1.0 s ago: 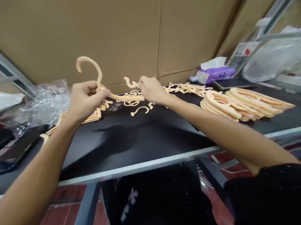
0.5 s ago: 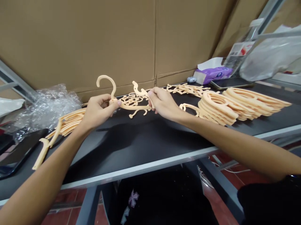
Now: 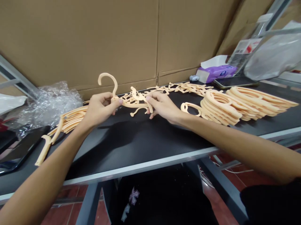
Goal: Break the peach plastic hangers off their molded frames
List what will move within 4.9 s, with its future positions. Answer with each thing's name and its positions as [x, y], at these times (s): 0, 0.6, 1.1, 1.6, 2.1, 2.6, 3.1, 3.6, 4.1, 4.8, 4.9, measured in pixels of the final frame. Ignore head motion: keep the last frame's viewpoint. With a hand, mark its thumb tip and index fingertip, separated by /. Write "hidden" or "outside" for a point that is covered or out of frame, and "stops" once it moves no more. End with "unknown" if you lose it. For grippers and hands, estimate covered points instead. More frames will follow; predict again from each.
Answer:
peach folding plastic hanger: [115, 99] [114, 98] [115, 102] [116, 112] stops
small peach hanger end clip: [139, 97] [150, 90] [146, 96] [148, 105] [148, 111] [154, 120] stops
left hand: [124, 101]/[119, 105] [120, 101]/[116, 104] [121, 108]/[118, 109] [128, 114]/[124, 116] [127, 118]/[125, 123] [131, 120]/[126, 125] [131, 121]/[125, 126] stops
right hand: [146, 98]/[146, 103] [154, 92]/[153, 95] [153, 99]/[151, 94] [145, 103]/[150, 107] [150, 112]/[152, 117] [151, 120]/[157, 123] [155, 121]/[159, 123] [156, 119]/[160, 121] [154, 120]/[158, 122] stops

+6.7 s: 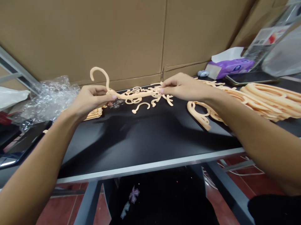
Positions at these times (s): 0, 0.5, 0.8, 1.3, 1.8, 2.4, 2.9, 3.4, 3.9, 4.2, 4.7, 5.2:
peach folding plastic hanger: [110, 92] [109, 91] [106, 106] [96, 82] [97, 77] [113, 95] [120, 105] [121, 106] [121, 110] stops
small peach hanger end clip: [159, 91] [162, 85] [154, 91] [119, 64] [95, 100] [77, 127] [72, 129] [66, 130] [68, 127] [69, 127] [70, 126] hidden
small peach hanger end clip: hidden hidden hidden hidden hidden [175, 82] [156, 98] [160, 113] [160, 106] [161, 109] stops
left hand: [118, 98]/[117, 97] [108, 102]/[113, 91] [102, 124]/[131, 100] [111, 98]/[112, 82] [109, 82]/[100, 79] [121, 99]/[116, 104] [128, 112]/[125, 116] [129, 111]/[128, 112] [133, 116]/[132, 116] stops
right hand: [159, 93]/[161, 97] [160, 85]/[162, 88] [152, 92]/[153, 97] [162, 98]/[167, 94] [181, 91]/[174, 90] [184, 78]/[174, 77] [158, 95]/[155, 96] [159, 112]/[169, 114] [160, 108]/[170, 108] [162, 109]/[169, 109] [163, 110]/[172, 110] [162, 111]/[168, 110]

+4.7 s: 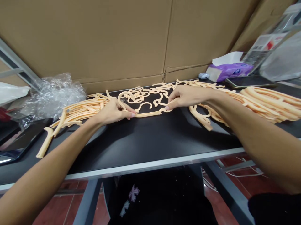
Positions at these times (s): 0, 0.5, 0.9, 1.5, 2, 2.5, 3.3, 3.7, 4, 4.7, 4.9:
peach folding plastic hanger: [126, 111] [125, 109] [126, 109] [127, 111] [127, 111] [127, 111] [127, 110] [127, 110] [127, 110] [109, 90] [113, 93]
small peach hanger end clip: [166, 110] [166, 109] [166, 110] [166, 110] [166, 112] [168, 111] [168, 113] [167, 112] [166, 108] [166, 82] [165, 86]
left hand: [135, 115]/[135, 116] [135, 116]/[135, 114] [135, 116]/[135, 115] [135, 117]/[133, 118] [136, 116]/[133, 118] [137, 116]/[133, 117] [138, 116]/[134, 117] [137, 116]/[132, 118] [138, 115]/[133, 116] [124, 93]/[120, 93] [125, 95]/[123, 96]
right hand: [166, 109]/[174, 110] [164, 111]/[170, 110] [165, 111]/[170, 111] [165, 111]/[175, 111] [163, 113]/[171, 112] [166, 113]/[172, 112] [167, 114]/[173, 113] [166, 112]/[171, 112] [165, 108]/[168, 109] [157, 92]/[163, 98] [156, 92]/[160, 97]

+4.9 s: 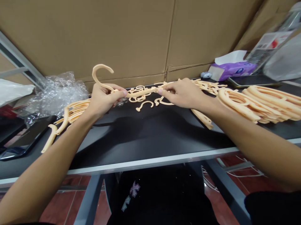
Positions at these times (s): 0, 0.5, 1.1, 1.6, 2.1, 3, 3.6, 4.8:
peach folding plastic hanger: [114, 91] [120, 96] [131, 102] [161, 60] [148, 78] [141, 103] [132, 129] [135, 131]
small peach hanger end clip: hidden hidden [81, 126] [111, 57] [117, 93] [116, 93] [130, 110] hidden
left hand: [127, 93]/[125, 94] [131, 98]/[129, 99] [143, 107]/[138, 100] [126, 92]/[121, 95] [131, 97]/[125, 84] [120, 95]/[125, 91] [131, 110]/[135, 109] [136, 123]/[136, 121]
right hand: [157, 91]/[161, 96] [155, 90]/[158, 100] [145, 112]/[148, 115] [160, 84]/[164, 92] [157, 97]/[162, 102] [161, 111]/[163, 113] [150, 130]/[148, 125] [152, 126]/[147, 121]

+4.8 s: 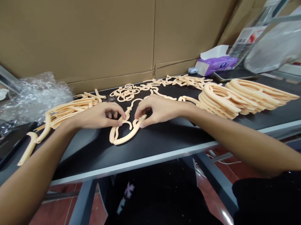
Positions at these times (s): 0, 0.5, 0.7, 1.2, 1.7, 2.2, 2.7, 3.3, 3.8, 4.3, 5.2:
peach folding plastic hanger: [123, 133] [124, 134] [124, 135] [148, 134] [201, 103] [192, 106] [190, 106] [186, 104] stops
peach plastic hanger hook: [135, 101] [135, 101] [135, 101] [135, 101] [135, 101] [135, 101] [135, 101] [128, 109] [131, 114] [132, 114] hidden
left hand: [124, 124]/[124, 122] [128, 124]/[129, 127] [128, 125]/[128, 127] [133, 116]/[133, 116] [131, 113]/[133, 111] [131, 114]/[132, 111] [127, 112]/[129, 110] [83, 108]/[88, 105] [98, 109]/[98, 107] [104, 112]/[98, 112] [119, 108]/[124, 104]
right hand: [141, 127]/[136, 122] [140, 134]/[132, 123] [138, 137]/[135, 126] [162, 147]/[166, 140] [202, 109]/[216, 111] [191, 114]/[207, 111] [192, 113]/[196, 109] [138, 105]/[136, 108] [138, 110]/[136, 115] [138, 111]/[136, 115] [126, 119]/[130, 117]

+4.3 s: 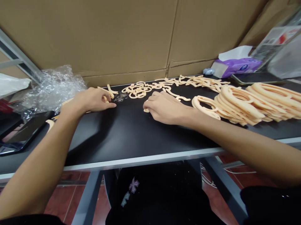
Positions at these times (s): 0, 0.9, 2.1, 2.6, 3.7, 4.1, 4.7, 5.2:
peach plastic hanger hook: [147, 109] hidden [145, 102] [130, 93] [139, 107] [139, 105] [141, 103] [125, 85]
peach plastic hanger arm: hidden [145, 117] [165, 78] [171, 77] [159, 96] [159, 96] [157, 96] [161, 85]
left hand: [116, 107]/[110, 106] [132, 103]/[136, 100] [137, 111]/[133, 110] [141, 102]/[137, 102] [143, 110]/[143, 112] [144, 110]/[143, 111] [143, 108]/[143, 111] [141, 98]/[137, 97]
right hand: [150, 107]/[147, 112] [139, 114]/[142, 113] [156, 84]/[155, 85] [154, 92]/[156, 88] [153, 104]/[149, 102] [154, 103]/[148, 103] [151, 102]/[148, 102] [149, 91]/[150, 88]

